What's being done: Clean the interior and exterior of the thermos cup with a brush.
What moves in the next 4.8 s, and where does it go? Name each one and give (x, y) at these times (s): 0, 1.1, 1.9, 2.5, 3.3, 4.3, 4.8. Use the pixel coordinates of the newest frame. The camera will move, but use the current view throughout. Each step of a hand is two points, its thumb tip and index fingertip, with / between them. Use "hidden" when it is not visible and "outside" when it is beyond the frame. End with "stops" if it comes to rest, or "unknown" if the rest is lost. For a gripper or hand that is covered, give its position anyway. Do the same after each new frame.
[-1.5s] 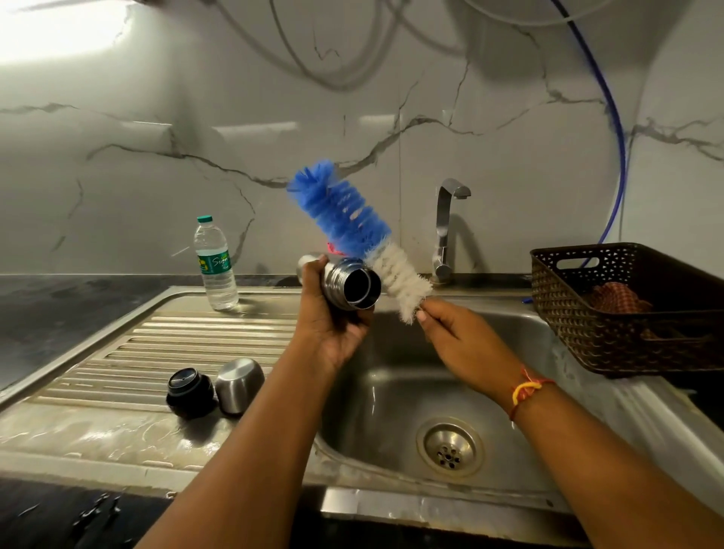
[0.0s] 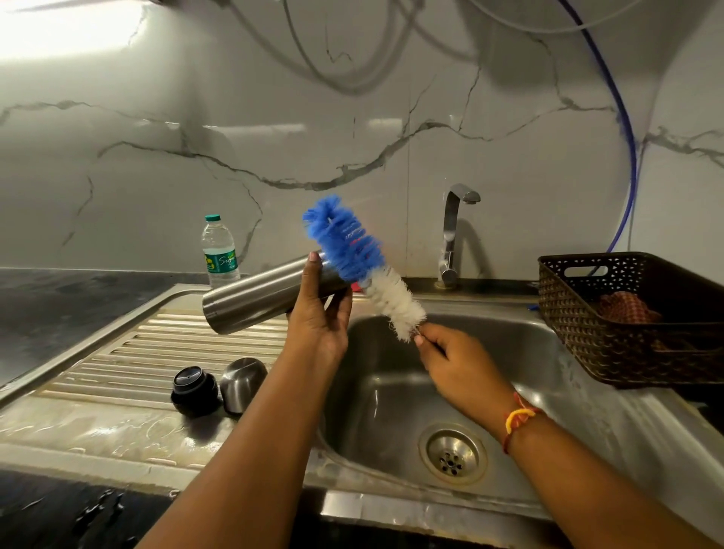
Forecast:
stainless steel thermos: (275, 293) (308, 278) (326, 274) (324, 278) (301, 278) (248, 287) (243, 277)
blue and white bottle brush: (378, 280) (413, 286) (453, 279) (401, 269) (388, 279) (397, 290) (394, 299)
left hand: (325, 256)/(325, 274) (355, 267)/(349, 267) (357, 265)/(361, 270) (328, 258)/(350, 264) (296, 254)/(325, 262) (258, 252)/(285, 260) (268, 250)/(282, 262)
right hand: (415, 335)/(402, 344) (434, 328)/(403, 324) (451, 321)/(436, 321) (431, 328)/(416, 339) (430, 331)/(413, 330) (460, 316)/(450, 283) (454, 326)/(444, 314)

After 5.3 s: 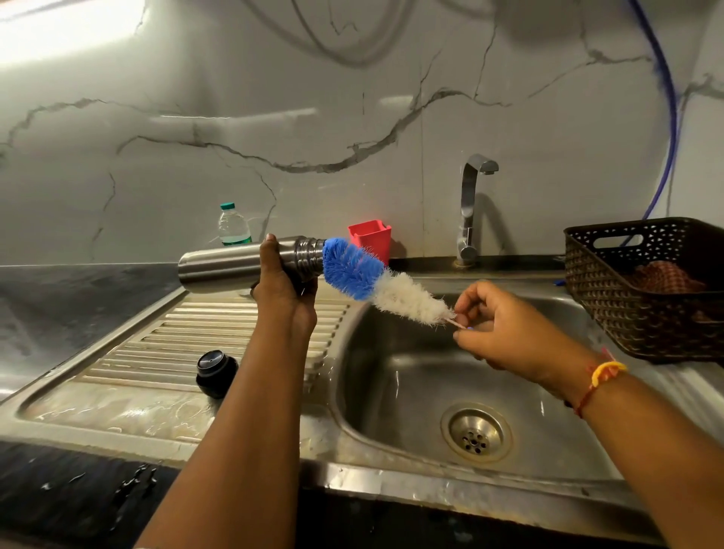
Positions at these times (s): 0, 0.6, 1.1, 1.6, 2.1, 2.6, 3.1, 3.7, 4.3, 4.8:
blue and white bottle brush: (390, 290) (402, 274) (397, 281) (396, 279) (378, 302) (383, 273) (347, 286) (353, 288) (337, 302) (336, 290)
left hand: (278, 234)/(289, 250) (284, 236)/(294, 244) (283, 238)/(292, 247) (259, 232)/(281, 247) (283, 237)/(295, 249) (271, 234)/(280, 250) (275, 243)/(284, 256) (267, 243)/(281, 258) (265, 240)/(283, 258) (277, 243)/(285, 260)
right hand: (453, 332)/(455, 315) (452, 305)/(451, 319) (458, 331)/(457, 326) (474, 301)/(461, 298) (432, 335)/(424, 356) (467, 304)/(473, 299) (433, 319)/(425, 341) (447, 308)/(457, 311) (422, 360)/(424, 352) (430, 321)/(441, 339)

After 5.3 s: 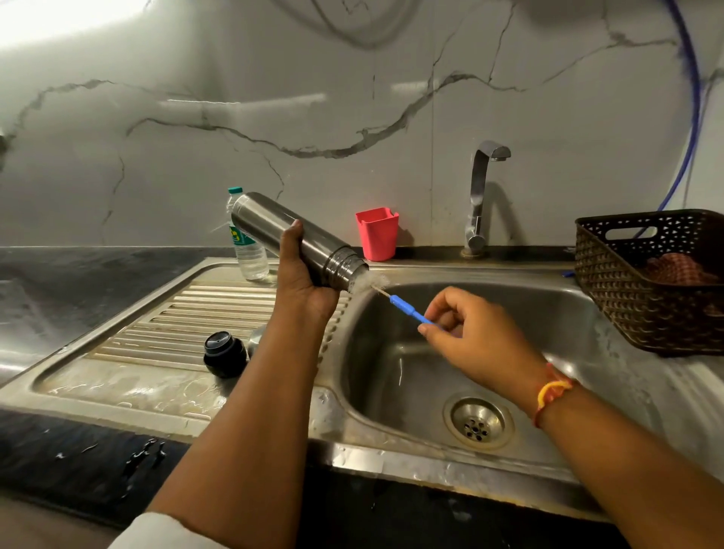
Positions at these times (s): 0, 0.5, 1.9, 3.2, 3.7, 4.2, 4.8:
stainless steel thermos: (299, 240) (296, 260) (326, 254) (329, 250) (339, 248) (342, 244) (346, 230)
blue and white bottle brush: (364, 282) (368, 268) (395, 300) (393, 306) (392, 308) (393, 308) (412, 296)
left hand: (311, 220)/(324, 237) (300, 221)/(325, 242) (342, 226)/(356, 243) (334, 224)/(356, 241) (331, 222)/(359, 235) (343, 222)/(366, 238) (339, 216)/(360, 234)
right hand: (421, 325)/(428, 322) (438, 289)/(445, 293) (417, 308)/(412, 323) (411, 317)/(393, 336) (410, 317)/(392, 330) (408, 321)/(390, 340) (431, 306)/(413, 330)

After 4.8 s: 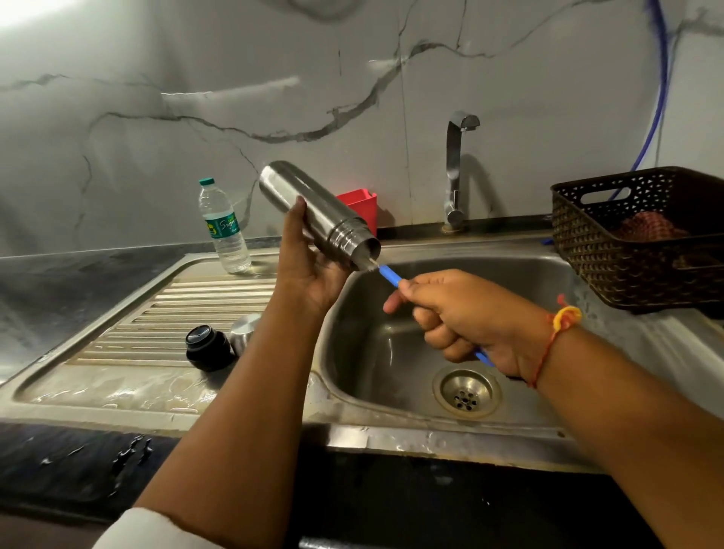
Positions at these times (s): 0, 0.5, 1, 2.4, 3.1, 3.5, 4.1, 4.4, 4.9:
stainless steel thermos: (319, 213) (295, 241) (288, 241) (289, 241) (326, 218) (311, 234) (326, 229) (340, 206) (299, 225)
blue and white bottle brush: (387, 273) (359, 282) (355, 279) (356, 279) (381, 281) (383, 289) (386, 290) (393, 270) (373, 282)
left hand: (309, 199)/(335, 216) (318, 212)/(326, 238) (314, 215)/(302, 244) (318, 216)/(313, 243) (344, 203)/(361, 222) (332, 211)/(338, 235) (345, 213)/(344, 237) (333, 209)/(355, 224) (310, 201)/(312, 228)
right hand: (406, 281)/(390, 306) (395, 303)/(397, 326) (395, 304)/(403, 323) (398, 301)/(407, 321) (393, 291)/(382, 319) (397, 302)/(397, 309) (394, 299)/(399, 308) (403, 280)/(396, 305) (395, 303)/(400, 321)

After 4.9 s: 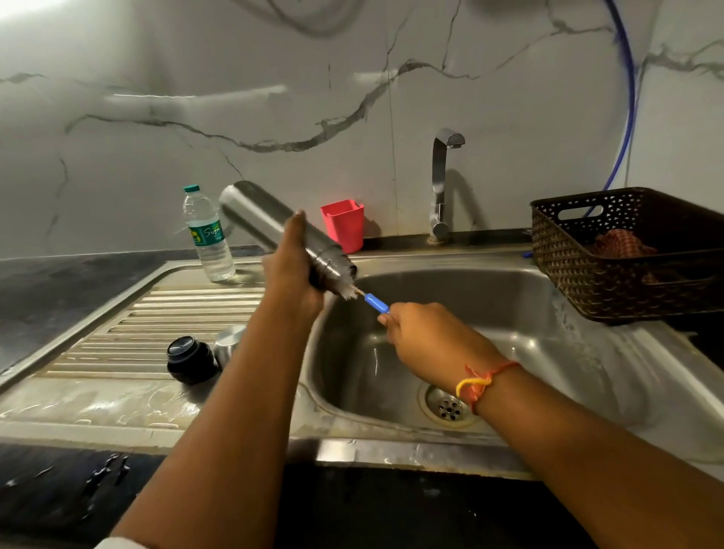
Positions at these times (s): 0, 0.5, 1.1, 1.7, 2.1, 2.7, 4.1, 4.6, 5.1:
stainless steel thermos: (287, 235) (301, 245) (311, 232) (261, 239) (315, 210) (311, 243) (297, 245) (326, 242) (309, 274)
blue and white bottle brush: (362, 294) (373, 301) (369, 301) (345, 284) (382, 282) (379, 297) (367, 289) (393, 290) (371, 303)
left hand: (299, 212)/(300, 239) (316, 224)/(306, 253) (324, 212)/(338, 234) (292, 217)/(282, 248) (312, 209)/(341, 218) (323, 220)/(333, 244) (327, 223)/(331, 247) (345, 228)/(344, 252) (317, 223)/(332, 265)
right hand: (383, 315)/(388, 333) (383, 309)/(389, 315) (375, 310)/(379, 340) (391, 310)/(402, 319) (391, 291)/(393, 321) (385, 310)/(393, 317) (392, 308)/(405, 329) (400, 297)/(405, 317) (384, 306)/(387, 311)

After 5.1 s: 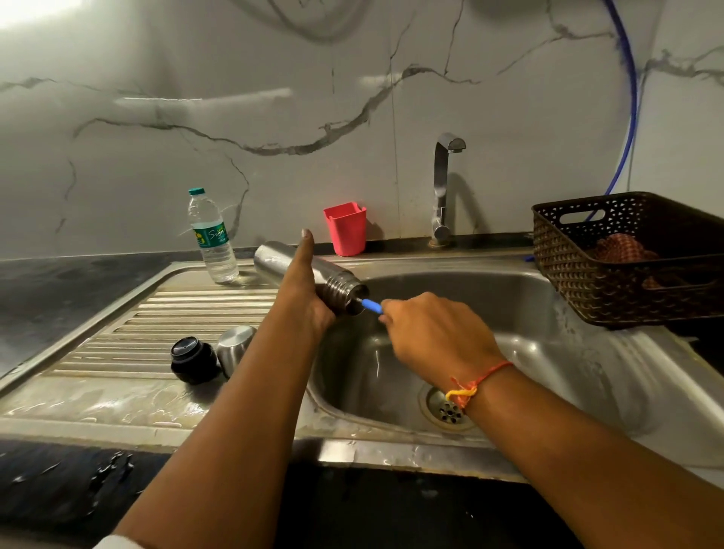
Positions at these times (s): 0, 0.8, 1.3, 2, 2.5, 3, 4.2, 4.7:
stainless steel thermos: (310, 276) (295, 244) (261, 239) (289, 240) (238, 223) (190, 201) (174, 205) (194, 195)
blue and white bottle brush: (371, 306) (377, 284) (334, 277) (352, 268) (291, 191) (243, 102) (309, 91) (308, 114)
left hand: (319, 226)/(333, 267) (303, 212)/(318, 237) (284, 216)/(307, 231) (303, 216)/(324, 239) (251, 185)/(270, 223) (203, 147)/(232, 194) (172, 180)/(187, 185) (206, 173)/(215, 177)
right hand: (384, 309)/(387, 314) (395, 294)/(401, 298) (385, 307)/(387, 330) (393, 288)/(395, 313) (412, 224)/(445, 258) (388, 84)/(414, 130) (391, 28)/(402, 33) (335, 58)/(342, 60)

